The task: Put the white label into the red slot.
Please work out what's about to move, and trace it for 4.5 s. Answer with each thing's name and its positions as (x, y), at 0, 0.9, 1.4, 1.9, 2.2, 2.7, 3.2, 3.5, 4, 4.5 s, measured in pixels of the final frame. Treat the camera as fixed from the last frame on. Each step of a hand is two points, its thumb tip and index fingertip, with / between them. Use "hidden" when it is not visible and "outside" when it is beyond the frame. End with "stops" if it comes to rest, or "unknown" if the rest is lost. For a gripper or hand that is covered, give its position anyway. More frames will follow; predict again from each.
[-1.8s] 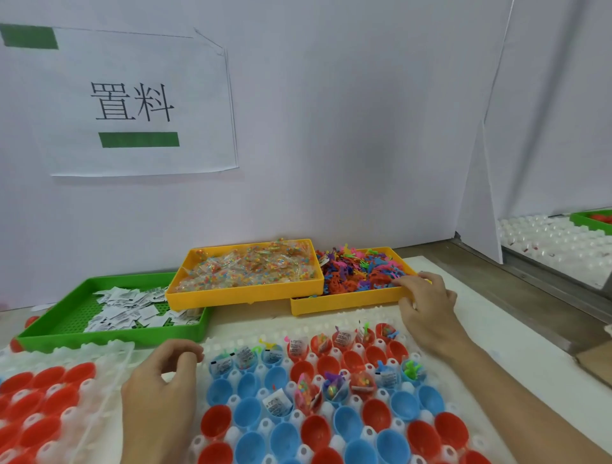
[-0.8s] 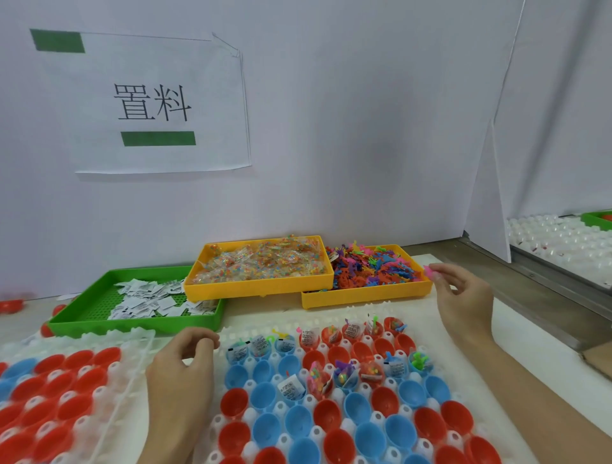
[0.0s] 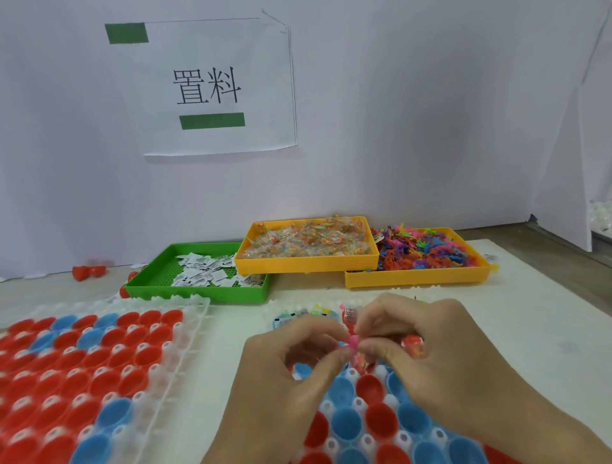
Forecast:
pink plastic toy: (353, 342) (299, 323) (308, 352) stops
small clear packet with orange piece: hidden hidden hidden hidden hidden hidden hidden hidden (256, 304) (296, 334)
left hand: (353, 358)/(354, 341) (292, 323)/(304, 328) (303, 347)/(312, 350) (303, 352)/(310, 347) (301, 351)/(309, 345) (278, 324)/(290, 314) (297, 234)/(276, 244) (288, 236)/(282, 236) (263, 298)/(265, 293) (288, 334)/(291, 327)
right hand: (357, 346)/(353, 341) (371, 337)/(343, 319) (367, 347)/(337, 327) (365, 352)/(336, 333) (365, 355)/(337, 344) (362, 359)/(334, 349) (361, 367)/(328, 348) (356, 357)/(322, 340) (361, 360)/(330, 344) (358, 360)/(326, 342)

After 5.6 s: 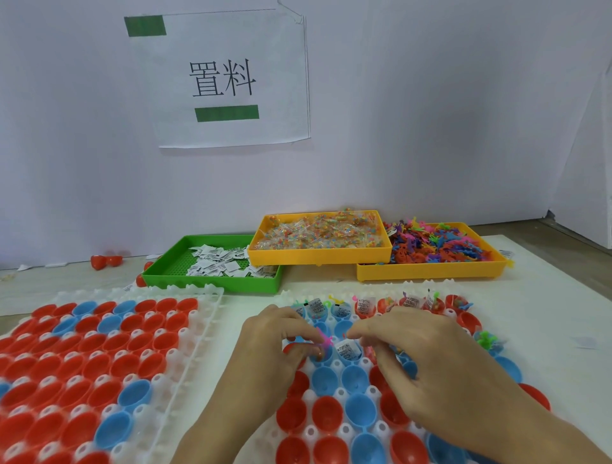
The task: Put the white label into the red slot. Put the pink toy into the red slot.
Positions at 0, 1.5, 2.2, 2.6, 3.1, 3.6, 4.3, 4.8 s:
white printed label: hidden hidden (312, 342) (320, 351) stops
left hand: (318, 346)/(333, 345) (230, 256)/(230, 262) (300, 335)/(313, 338) (311, 343)/(325, 343) (310, 339)/(327, 342) (321, 341)/(336, 347) (275, 320)/(292, 307) (258, 315)/(279, 308)
right hand: (373, 349)/(341, 331) (371, 346)/(335, 332) (372, 345)/(339, 329) (370, 343)/(340, 329) (368, 343)/(338, 335) (371, 343)/(339, 330) (397, 288)/(376, 285) (407, 234)/(405, 235)

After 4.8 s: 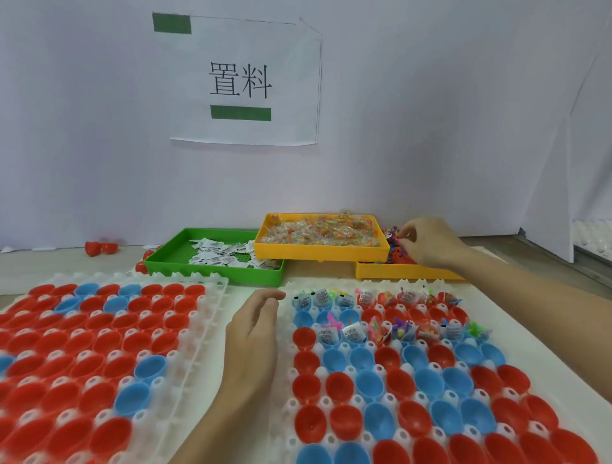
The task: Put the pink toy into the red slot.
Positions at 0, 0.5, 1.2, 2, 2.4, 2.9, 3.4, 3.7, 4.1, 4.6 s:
red plastic toy: hidden hidden (308, 297) (301, 324) (301, 334) stops
small clear packet with orange piece: hidden hidden hidden hidden hidden (324, 238) (319, 223) (281, 286) (297, 302) (302, 332)
left hand: (270, 299)/(291, 294) (266, 300)/(288, 297) (275, 303)/(294, 301) (294, 319)/(308, 315) (281, 307)/(299, 305) (276, 301)/(294, 302) (280, 297)/(290, 296) (281, 284)/(281, 282) (306, 304)/(300, 303) (277, 317)/(290, 313)
right hand: (402, 238)/(400, 239) (406, 241)/(403, 239) (311, 292)/(305, 291) (294, 317)/(293, 315) (336, 234)/(334, 235) (327, 239)/(327, 244) (326, 223)/(327, 228) (287, 286)/(287, 289) (301, 298)/(299, 298) (299, 319)/(299, 325)

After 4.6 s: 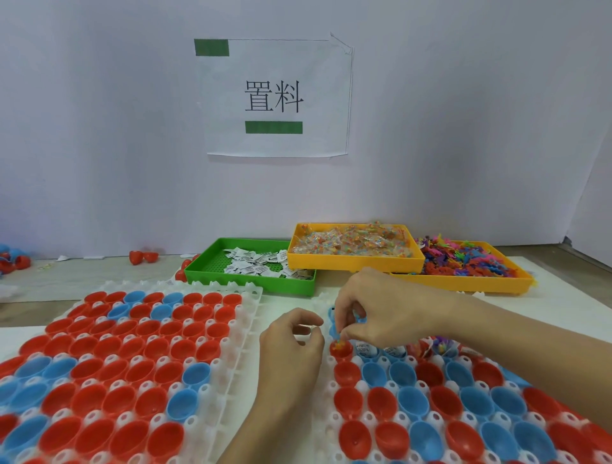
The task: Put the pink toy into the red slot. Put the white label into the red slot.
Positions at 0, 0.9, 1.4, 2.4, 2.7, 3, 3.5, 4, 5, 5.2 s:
white printed label: hidden hidden hidden (298, 254) (330, 296) (345, 305) (327, 303) (343, 333) (346, 343) (346, 343)
left hand: (314, 328)/(327, 324) (313, 330)/(328, 329) (303, 336)/(327, 330) (304, 324)/(318, 314) (310, 286)/(328, 296) (340, 304)/(341, 298) (329, 308)/(327, 307) (313, 316)/(315, 313) (317, 323)/(320, 319) (317, 324)/(319, 318)
right hand: (338, 331)/(337, 337) (333, 309)/(328, 317) (277, 258)/(267, 258) (296, 250)/(291, 240) (326, 284)/(322, 283) (342, 294)/(332, 296) (329, 297)/(325, 298) (341, 323)/(341, 326) (344, 338)/(341, 337) (343, 340)/(336, 335)

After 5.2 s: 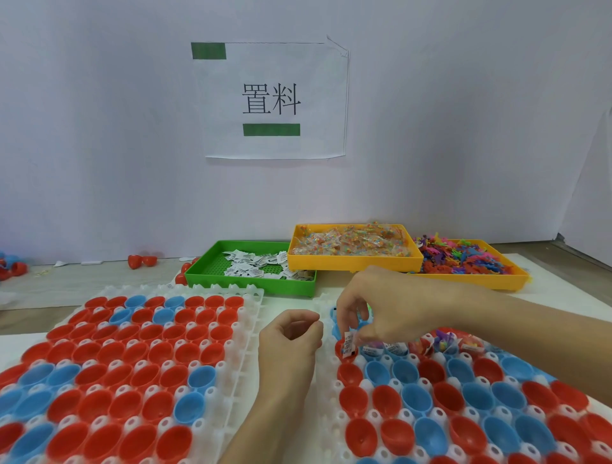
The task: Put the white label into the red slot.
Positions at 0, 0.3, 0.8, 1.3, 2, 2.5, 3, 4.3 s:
left hand: (320, 324)/(321, 318) (320, 330)/(326, 319) (318, 333)/(326, 320) (317, 331)/(326, 321) (348, 341)/(346, 341) (345, 349)/(344, 336) (340, 329)/(339, 323) (315, 325)/(330, 330)
right hand: (347, 340)/(339, 334) (346, 334)/(349, 336) (340, 336)/(335, 334) (329, 334)/(324, 321) (529, 263)/(516, 265) (532, 292)/(521, 293) (535, 292)/(522, 293) (488, 258)/(473, 256)

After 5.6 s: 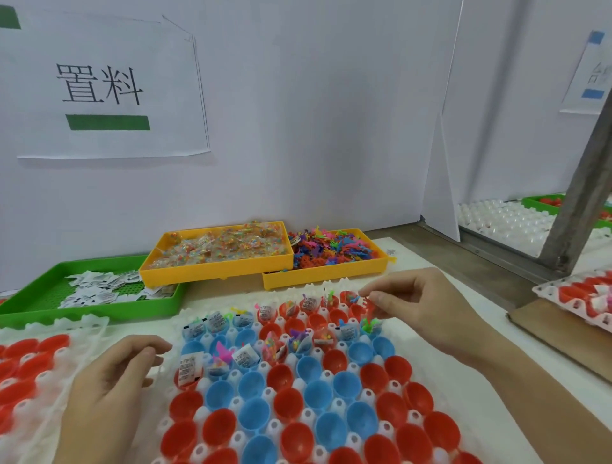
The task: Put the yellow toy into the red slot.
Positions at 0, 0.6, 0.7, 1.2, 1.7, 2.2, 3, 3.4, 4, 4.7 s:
red plastic toy: (370, 308) (397, 341) (398, 350) (395, 362) (395, 362) (395, 362) (395, 362) (395, 362) (395, 362) hidden
small clear packet with yellow piece: hidden hidden hidden hidden hidden hidden (314, 235) (398, 330) (395, 362) hidden
left hand: (148, 352)/(171, 354) (148, 352)/(171, 352) (149, 352)/(171, 351) (152, 351)/(174, 351) (154, 352)/(175, 356) (151, 355)/(170, 354) (153, 357)/(172, 363) (165, 350)/(178, 349) (156, 360)/(177, 343) (157, 355)/(179, 348)
right hand: (368, 298)/(357, 295) (392, 332)/(389, 332) (391, 341)/(389, 343) (390, 348)/(391, 348) (287, 252)/(275, 256) (277, 244)/(272, 249) (324, 228)/(313, 228) (384, 323)/(388, 323) (388, 353)/(393, 350) (386, 370)/(389, 366)

